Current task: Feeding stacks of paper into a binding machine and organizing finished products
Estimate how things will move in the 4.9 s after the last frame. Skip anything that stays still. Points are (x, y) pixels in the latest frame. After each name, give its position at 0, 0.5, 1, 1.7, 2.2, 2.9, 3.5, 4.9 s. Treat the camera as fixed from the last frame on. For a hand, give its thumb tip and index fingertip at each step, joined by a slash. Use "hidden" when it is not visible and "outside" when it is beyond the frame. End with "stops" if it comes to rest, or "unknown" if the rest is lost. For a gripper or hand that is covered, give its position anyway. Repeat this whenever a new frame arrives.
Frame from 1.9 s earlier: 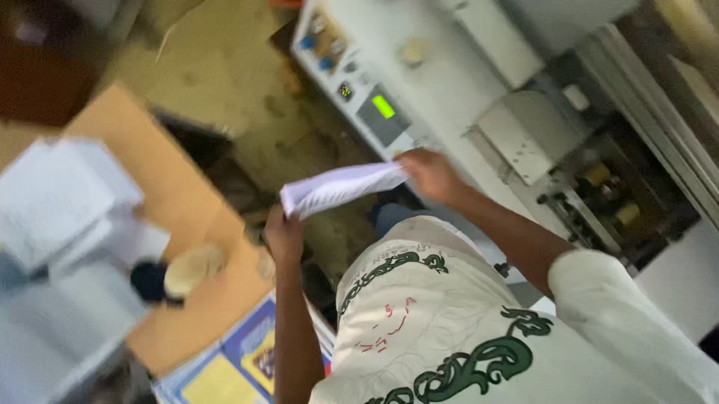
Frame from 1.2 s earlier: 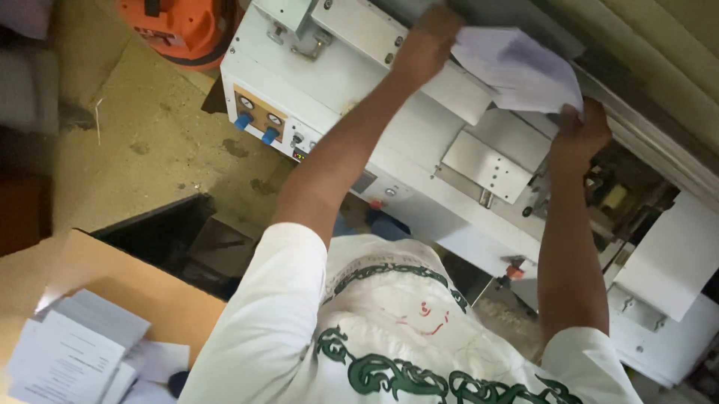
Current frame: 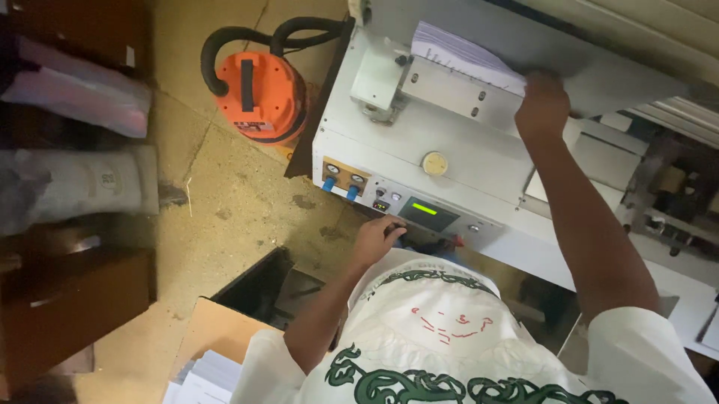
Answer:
block of white printed pages: (469, 58) (609, 116) hidden hidden hidden hidden hidden hidden
left hand: (404, 230)/(403, 225) (428, 277)/(428, 274) (449, 293)/(448, 291) (485, 286)/(484, 283) (465, 290)/(465, 287) (481, 304)/(480, 303) stops
right hand: (535, 109)/(530, 88) (680, 158)/(680, 151) (716, 258)/(714, 257) (459, 350)/(456, 352) (479, 345)/(476, 345) outside outside outside

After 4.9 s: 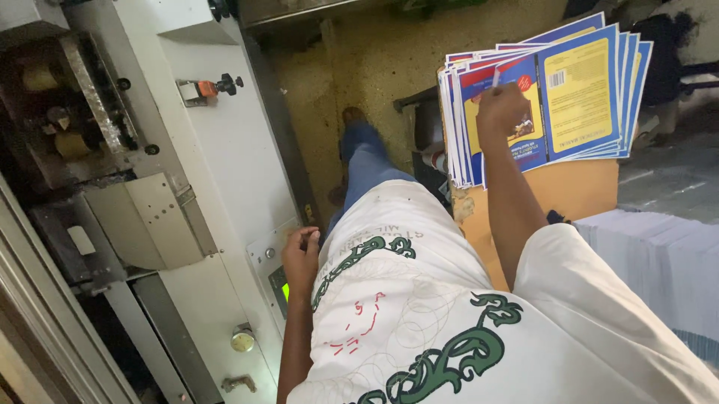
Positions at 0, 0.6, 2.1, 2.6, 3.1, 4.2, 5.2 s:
blue and yellow book cover: (545, 103) (558, 107) (559, 70) (547, 84) (583, 72) outside outside
left hand: (315, 233)/(315, 229) (314, 233)/(315, 230) (469, 118)/(471, 106) (468, 118)/(470, 111) (461, 108)/(452, 102) (242, 25)/(229, 20) outside
right hand: (496, 91)/(494, 92) (513, 92)/(534, 82) (469, 112)/(492, 102) (476, 112)/(491, 107) (583, 82)/(582, 97) outside outside

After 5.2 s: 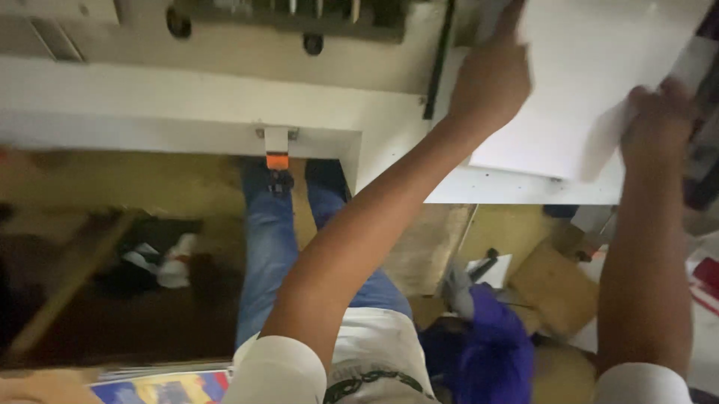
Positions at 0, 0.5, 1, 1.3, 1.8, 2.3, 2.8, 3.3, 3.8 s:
blue and yellow book cover: (584, 84) (625, 33) (648, 5) (626, 10) outside outside hidden hidden hidden
left hand: (521, 49)/outside (524, 237)/(535, 217) (491, 261)/(512, 235) (489, 264)/(511, 236) (444, 289)/(461, 268) (301, 310)/(301, 290) outside outside outside

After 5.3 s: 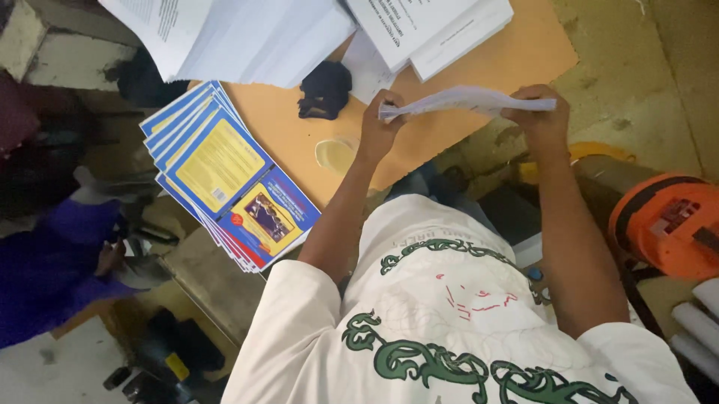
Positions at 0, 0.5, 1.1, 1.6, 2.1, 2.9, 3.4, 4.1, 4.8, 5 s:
block of white printed pages: (466, 103) (469, 103) (556, 257) outside outside outside outside hidden hidden hidden
left hand: (413, 115)/(402, 107) (408, 111)/(403, 102) (496, 182)/(507, 174) outside outside (524, 286)/(524, 282) (518, 291)/(516, 285) (394, 334)/(393, 335) (315, 349)/(311, 348) (324, 338)/(319, 337)
right hand: (501, 110)/(518, 104) (503, 117)/(515, 109) (568, 309)/(570, 302) outside outside outside outside (317, 317)/(320, 311) (270, 292)/(268, 285) (241, 268)/(237, 271)

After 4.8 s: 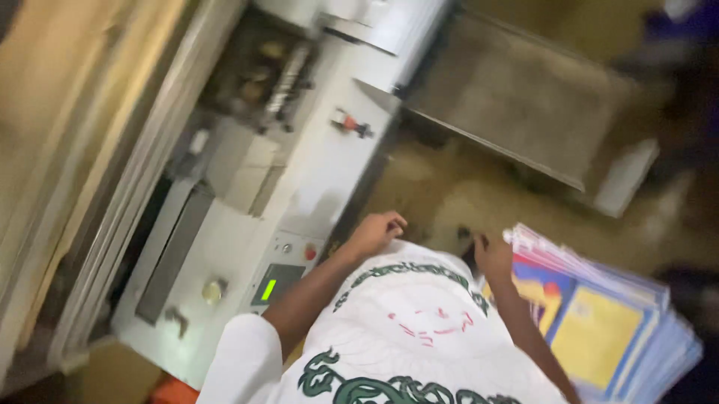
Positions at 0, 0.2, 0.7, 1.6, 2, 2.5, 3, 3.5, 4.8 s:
blue and yellow book cover: (567, 323) (567, 323) (554, 297) (450, 177) (493, 90) (432, 18) (337, 68) (273, 112) (363, 8)
left hand: (400, 232)/(405, 225) (397, 238)/(402, 231) (381, 236)/(386, 232) (425, 189)/(429, 205) (423, 128)/(419, 114) (403, 120)/(386, 108) (352, 163)/(336, 152) (310, 199)/(296, 187) (370, 90)/(369, 98)
right hand: (476, 235)/(482, 235) (523, 258)/(526, 258) (487, 251)/(522, 247) (499, 243)/(506, 244) (504, 170)/(514, 171) (482, 61)/(487, 53) (419, 81)/(416, 78) (368, 107)/(363, 103) (422, 41)/(423, 33)

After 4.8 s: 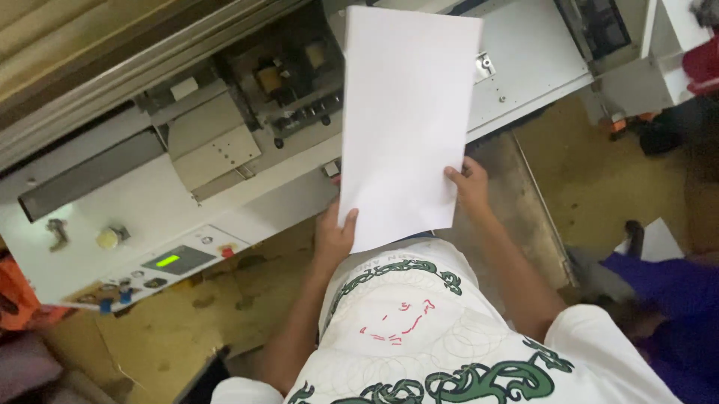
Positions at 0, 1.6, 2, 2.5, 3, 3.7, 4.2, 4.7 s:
blue and yellow book cover: (407, 129) outside outside (461, 6) (349, 41) hidden hidden hidden
left hand: (356, 208)/(353, 207) (439, 163)/(435, 144) (429, 199)/(425, 182) (417, 197)/(413, 180) (378, 236)/(368, 210) outside outside outside
right hand: (444, 169)/(451, 158) outside outside outside (392, 96)/(372, 92) (193, 392)/(194, 397) outside outside

